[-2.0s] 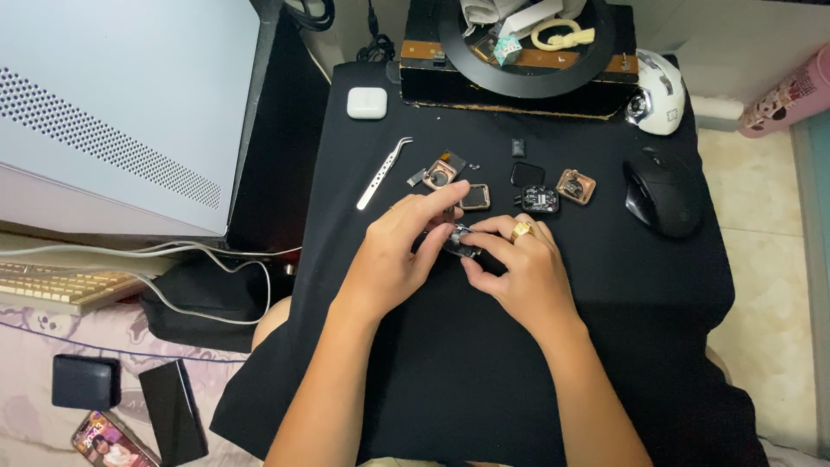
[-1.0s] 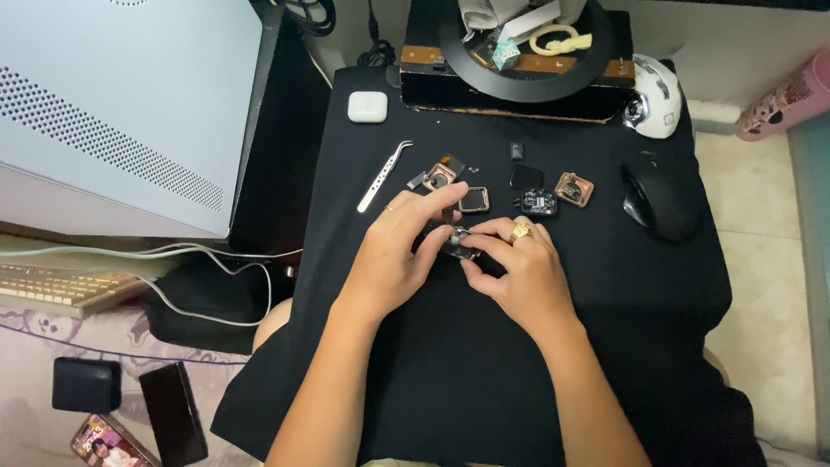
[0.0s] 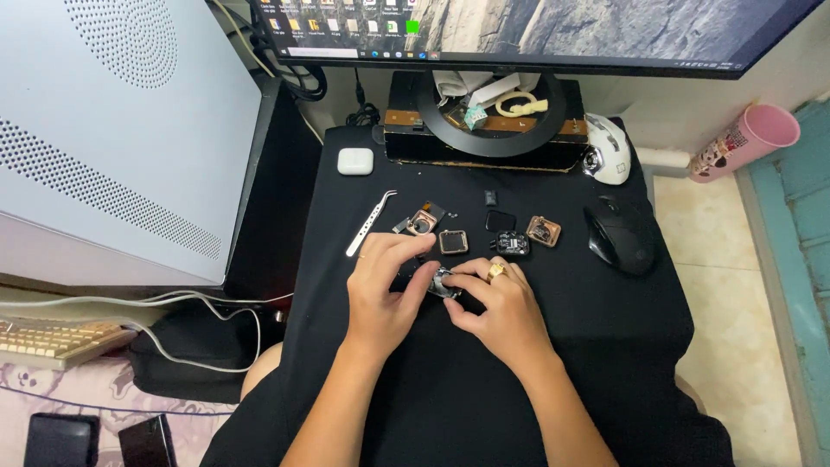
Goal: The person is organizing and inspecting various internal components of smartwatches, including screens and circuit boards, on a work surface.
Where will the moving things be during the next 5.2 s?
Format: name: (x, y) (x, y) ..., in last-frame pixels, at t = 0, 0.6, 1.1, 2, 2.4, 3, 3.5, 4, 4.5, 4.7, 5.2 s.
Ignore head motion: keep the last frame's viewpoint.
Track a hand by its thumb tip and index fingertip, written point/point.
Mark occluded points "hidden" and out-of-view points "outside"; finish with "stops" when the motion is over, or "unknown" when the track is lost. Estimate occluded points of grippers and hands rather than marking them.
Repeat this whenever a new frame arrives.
left hand: (433, 259)/(433, 233) (432, 259)/(438, 234) (437, 260)/(443, 238) (434, 260)/(436, 238) (436, 258)/(433, 234) (434, 259)/(441, 233) (435, 259)/(444, 232) (436, 260)/(449, 239) (433, 258)/(444, 235) stops

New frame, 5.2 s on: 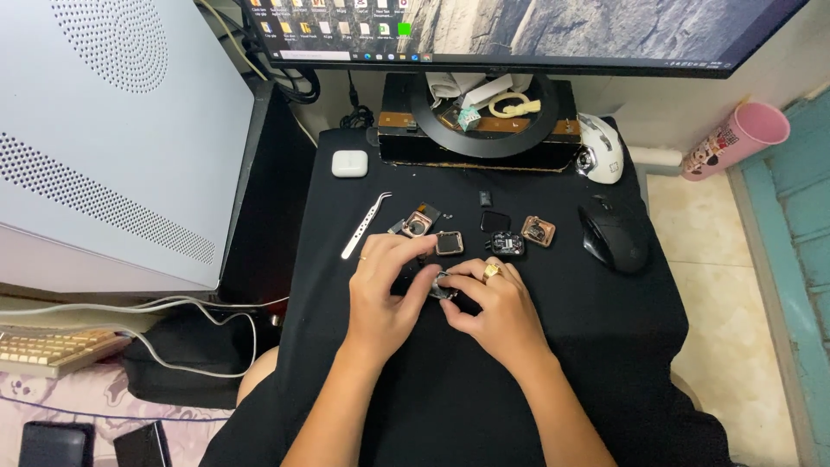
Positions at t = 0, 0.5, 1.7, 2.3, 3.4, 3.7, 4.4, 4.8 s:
left hand: (434, 262)/(435, 235) (430, 260)/(441, 238) (431, 262)/(437, 242) (427, 259)/(438, 234) (437, 264)/(441, 243) (433, 263)/(451, 241) (434, 260)/(430, 233) (430, 258)/(434, 233)

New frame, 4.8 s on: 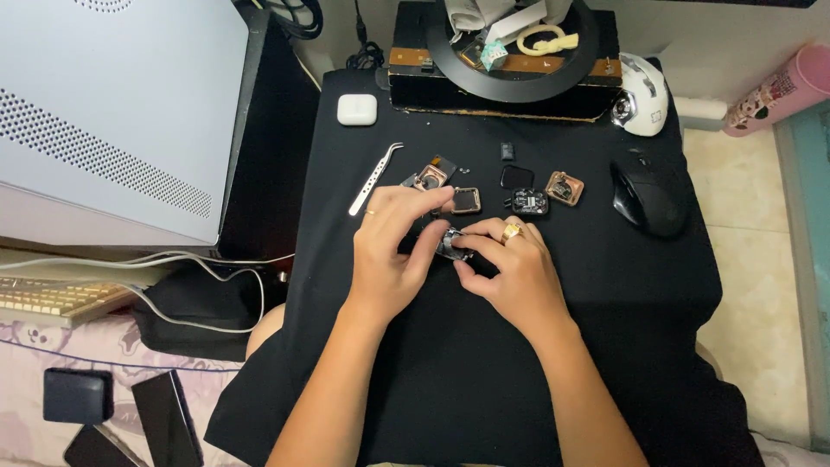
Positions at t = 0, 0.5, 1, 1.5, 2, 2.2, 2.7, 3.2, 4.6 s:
black precision screwdriver: (433, 218) (432, 217) (391, 201) (365, 191) (365, 193) (372, 197) (407, 207) (412, 209) (405, 209)
left hand: (445, 216)/(451, 188) (444, 216)/(449, 189) (388, 189)/(389, 176) (357, 186)/(329, 142) (363, 191)/(336, 146) (375, 191)/(336, 150) (421, 207)/(386, 169) (426, 209)/(390, 170) (402, 196)/(373, 170)
right hand: (457, 257)/(457, 245) (459, 258)/(456, 246) (455, 257)/(448, 246) (458, 258)/(451, 239) (460, 256)/(453, 233) (460, 256)/(458, 228) (463, 254)/(462, 249) (462, 252)/(467, 256) (454, 259)/(455, 270)

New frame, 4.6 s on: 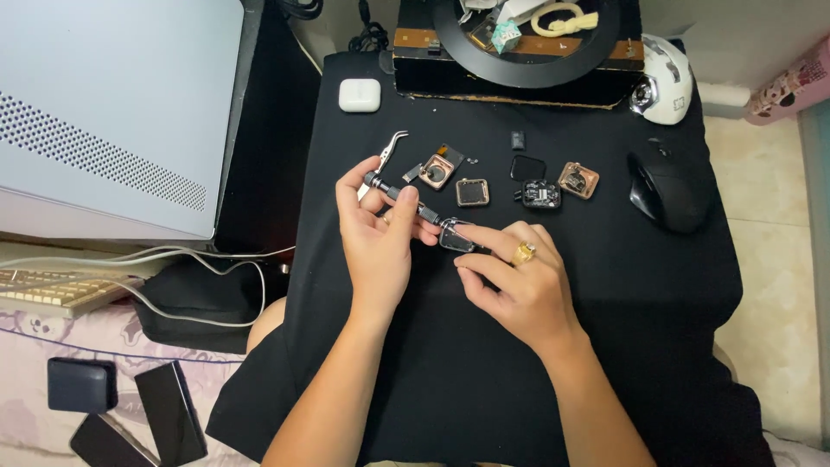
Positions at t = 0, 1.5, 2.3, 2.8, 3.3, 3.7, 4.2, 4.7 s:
black precision screwdriver: (410, 202) (415, 203) (417, 207) (416, 208) (419, 209) (419, 209) (417, 209) (437, 210)
left hand: (407, 189)/(377, 160) (419, 199)/(383, 160) (421, 200)/(384, 161) (420, 201)/(384, 162) (422, 202)/(389, 163) (421, 203)/(386, 164) (429, 206)/(394, 165) (452, 206)/(430, 163)
right hand: (462, 256)/(462, 267) (471, 239)/(472, 248) (472, 238)/(472, 246) (474, 238)/(471, 245) (473, 237)/(471, 244) (473, 237)/(470, 244) (456, 256)/(481, 198) (462, 256)/(461, 228)

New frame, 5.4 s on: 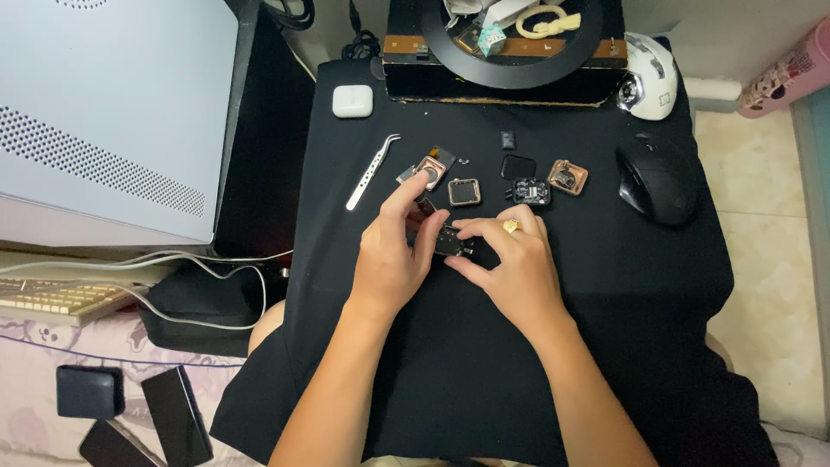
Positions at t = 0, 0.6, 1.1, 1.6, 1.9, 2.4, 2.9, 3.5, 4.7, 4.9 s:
black precision screwdriver: (429, 210) (442, 219) (442, 224) hidden hidden hidden (441, 227) stops
left hand: (441, 211)/(422, 173) (453, 219)/(449, 184) (461, 222)/(468, 187) (457, 219)/(466, 189) (457, 219)/(466, 191) stops

